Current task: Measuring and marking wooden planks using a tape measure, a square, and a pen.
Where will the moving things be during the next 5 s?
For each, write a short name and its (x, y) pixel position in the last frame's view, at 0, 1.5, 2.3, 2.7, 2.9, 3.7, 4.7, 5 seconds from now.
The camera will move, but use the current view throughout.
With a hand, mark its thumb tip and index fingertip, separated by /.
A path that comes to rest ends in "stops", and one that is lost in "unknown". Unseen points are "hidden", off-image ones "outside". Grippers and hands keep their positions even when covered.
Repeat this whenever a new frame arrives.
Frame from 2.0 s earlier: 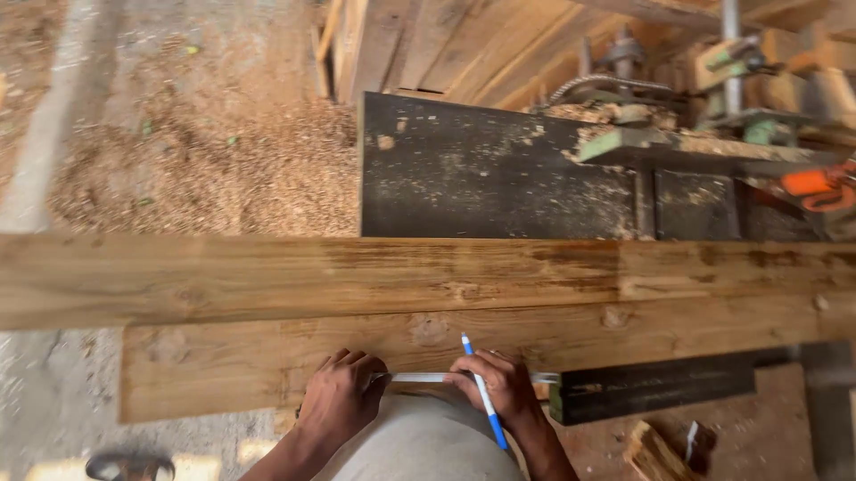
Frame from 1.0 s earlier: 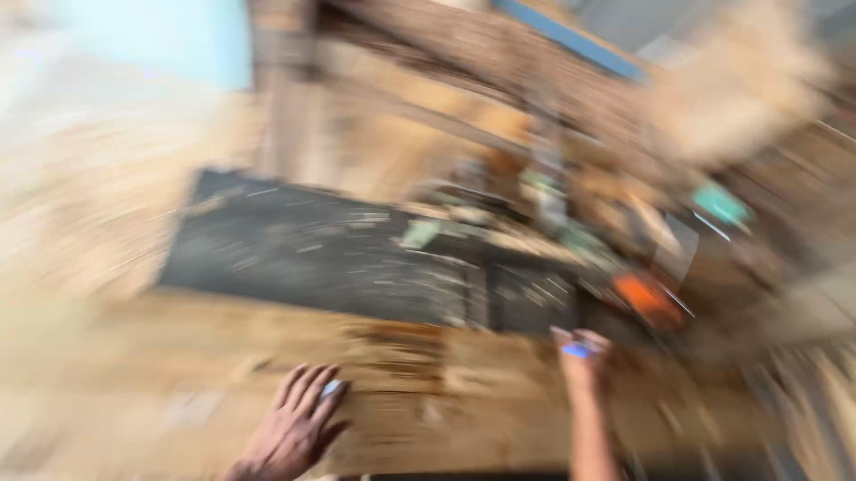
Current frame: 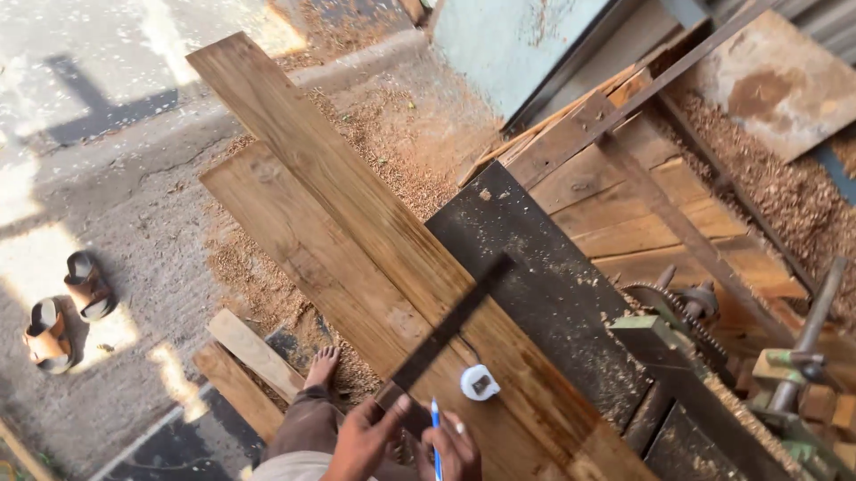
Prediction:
dark metal try square: (439, 339) (376, 285) (379, 282) (390, 278) (393, 273) (395, 272) (394, 271) (381, 279)
blue and white pen: (436, 441) (371, 378) (383, 369) (382, 271) (382, 262) (376, 260) (380, 258) (453, 295)
left hand: (405, 409)/(406, 399) (349, 307)/(352, 320) (351, 305)/(352, 321) (354, 306)/(355, 329) (355, 304)/(357, 327) (352, 303)/(354, 327) (352, 307)/(345, 339) (356, 315)/(344, 333)
right hand: (412, 435)/(425, 437) (359, 364)/(366, 355) (368, 346)/(370, 339) (358, 265)/(364, 266) (358, 259)/(367, 264) (353, 255)/(362, 260) (361, 256)/(369, 258) (435, 272)/(434, 266)

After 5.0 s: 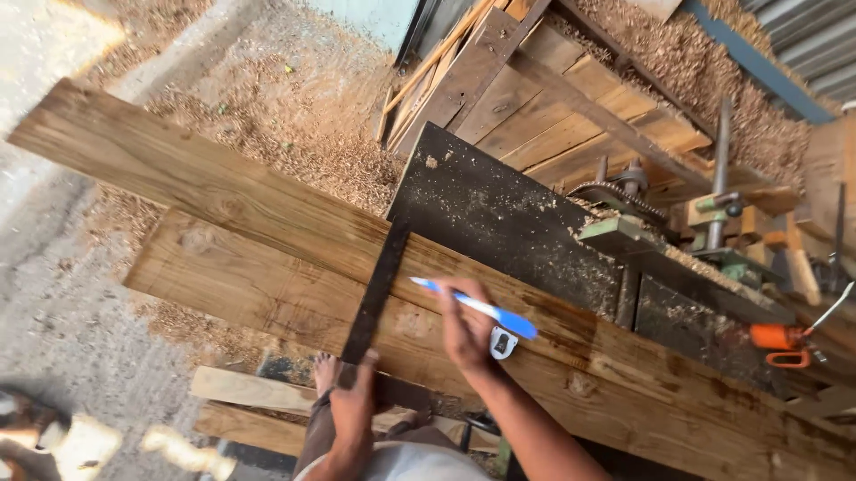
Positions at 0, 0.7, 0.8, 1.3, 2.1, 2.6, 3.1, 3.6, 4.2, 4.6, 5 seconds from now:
white and blue tape measure: (503, 342) (516, 344) (512, 341) (512, 414) (355, 391) (335, 347) (334, 310) stops
dark metal try square: (372, 302) (445, 272) (440, 267) (464, 247) stops
blue and white pen: (475, 306) (533, 353) (523, 348) (548, 418) (493, 370) (421, 372) (462, 362) stops
left hand: (375, 357)/(370, 377) (467, 316)/(452, 328) (466, 312)/(458, 326) (505, 447)/(524, 369) (383, 404)/(368, 345) (347, 355)/(352, 327) (341, 307)/(345, 304) stops
right hand: (445, 293)/(440, 287) (516, 351)/(532, 337) (510, 353)/(525, 332) (505, 429)/(516, 394) (463, 353)/(481, 342) (393, 358)/(416, 358) (433, 341)/(458, 347) stops

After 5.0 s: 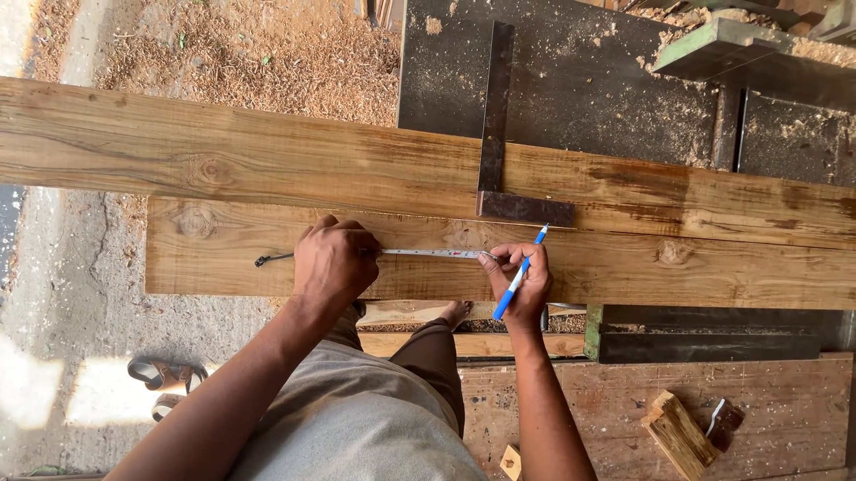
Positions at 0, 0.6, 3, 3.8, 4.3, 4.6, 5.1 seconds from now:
white and blue tape measure: (366, 253) (387, 276) (508, 101) stops
dark metal try square: (494, 134) (494, 134) (415, 142) (436, 195) (416, 194) (416, 204) (425, 209)
blue and white pen: (520, 273) (562, 246) (599, 246) (659, 205) (693, 183) (697, 146) (616, 166)
left hand: (371, 250)/(376, 249) (421, 275)/(413, 230) (525, 119)/(475, 120) (511, 125)/(478, 120) (495, 130)/(459, 117) (480, 139)/(454, 124) (488, 150)/(463, 141)
right hand: (481, 257)/(509, 259) (520, 231)/(548, 222) (571, 220)/(586, 224) unknown

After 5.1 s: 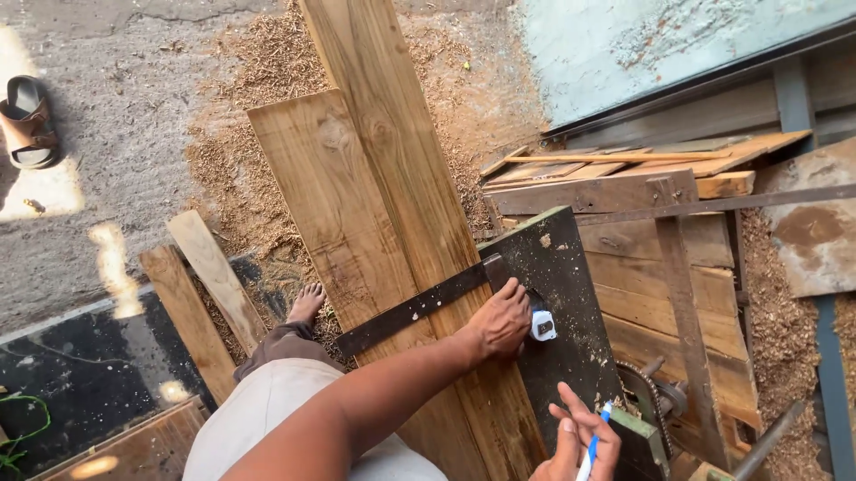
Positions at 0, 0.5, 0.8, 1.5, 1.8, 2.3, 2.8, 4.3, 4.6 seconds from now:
dark metal try square: (429, 301) (426, 297) (423, 301) (419, 306) (418, 307) (426, 304) (424, 304) (433, 302) (445, 330)
blue and white pen: (593, 445) (568, 398) (527, 329) (492, 260) (492, 257) (499, 256) (503, 255) (596, 362) (551, 334)
left hand: (521, 332)/(514, 308) (517, 325)/(510, 305) (519, 329)/(523, 312) (514, 320)/(517, 310) (513, 319)/(518, 310) (507, 307)/(503, 298) (514, 293)/(522, 294) (539, 351)/(527, 318) (544, 434)/(545, 410)
right hand: (575, 421)/(583, 416) (558, 359)/(534, 333) (502, 306)/(496, 297) (464, 257)/(466, 260) (462, 256)/(465, 259) (469, 258)/(470, 263) (469, 255)/(475, 264) (592, 337)/(594, 330) (537, 328)/(551, 319)

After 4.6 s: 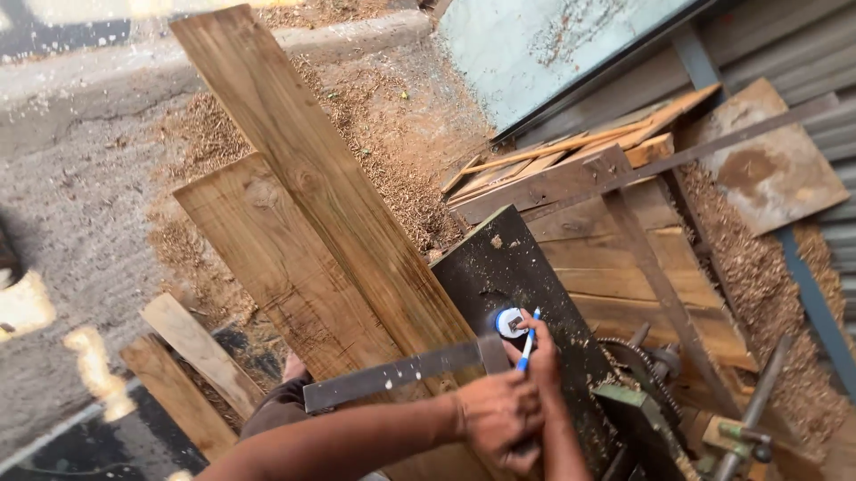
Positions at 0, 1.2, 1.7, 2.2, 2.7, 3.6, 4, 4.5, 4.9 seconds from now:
white and blue tape measure: (511, 322) (453, 432) (387, 296) (417, 242) (425, 242) (427, 237) stops
dark metal try square: (415, 369) (579, 285) stops
blue and white pen: (528, 342) (466, 466) (460, 369) (503, 364) (500, 361) stops
left hand: (528, 449)/(525, 424) (442, 456)/(453, 393) (388, 310)/(401, 300) (421, 254)/(426, 250) (432, 248)/(434, 250) (433, 243)/(431, 246) stops
right hand: (513, 340)/(524, 327) (434, 421)/(460, 426) (429, 336)/(456, 346) (494, 335)/(512, 346) (497, 333)/(510, 346) (496, 330)/(508, 341) stops

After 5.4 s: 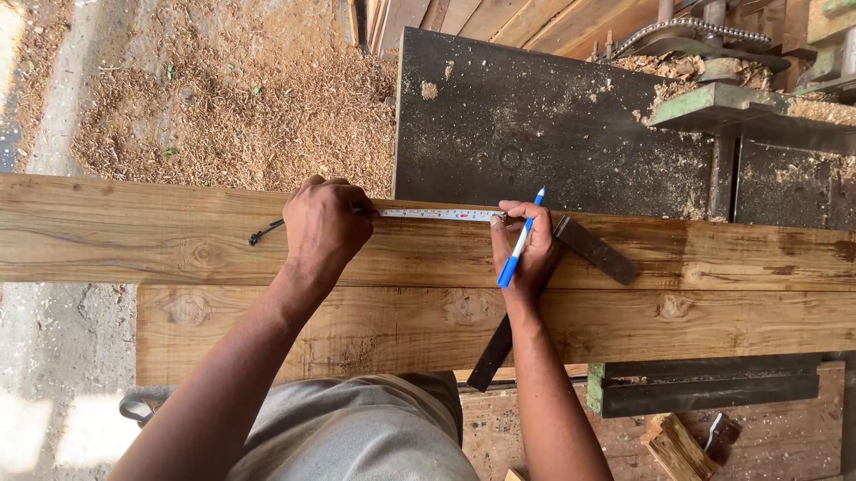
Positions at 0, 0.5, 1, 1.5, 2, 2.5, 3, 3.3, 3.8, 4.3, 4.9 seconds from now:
white and blue tape measure: (360, 211) (379, 216) (354, 211) (365, 208) (367, 209) (368, 208) (373, 207) stops
blue and white pen: (522, 239) (472, 247) (503, 238) (543, 227) (559, 230) (582, 226) (579, 226) (507, 247) (487, 238) (469, 230) (468, 229)
right hand: (495, 216)/(511, 213) (454, 218)/(463, 220) (483, 215)/(493, 212) (514, 208)/(521, 214) (530, 215)/(543, 217) (549, 213)/(564, 215) (546, 210)/(558, 207) (488, 222)/(471, 213) (443, 219)/(437, 210) (426, 219)/(423, 214) (422, 217)/(420, 211)

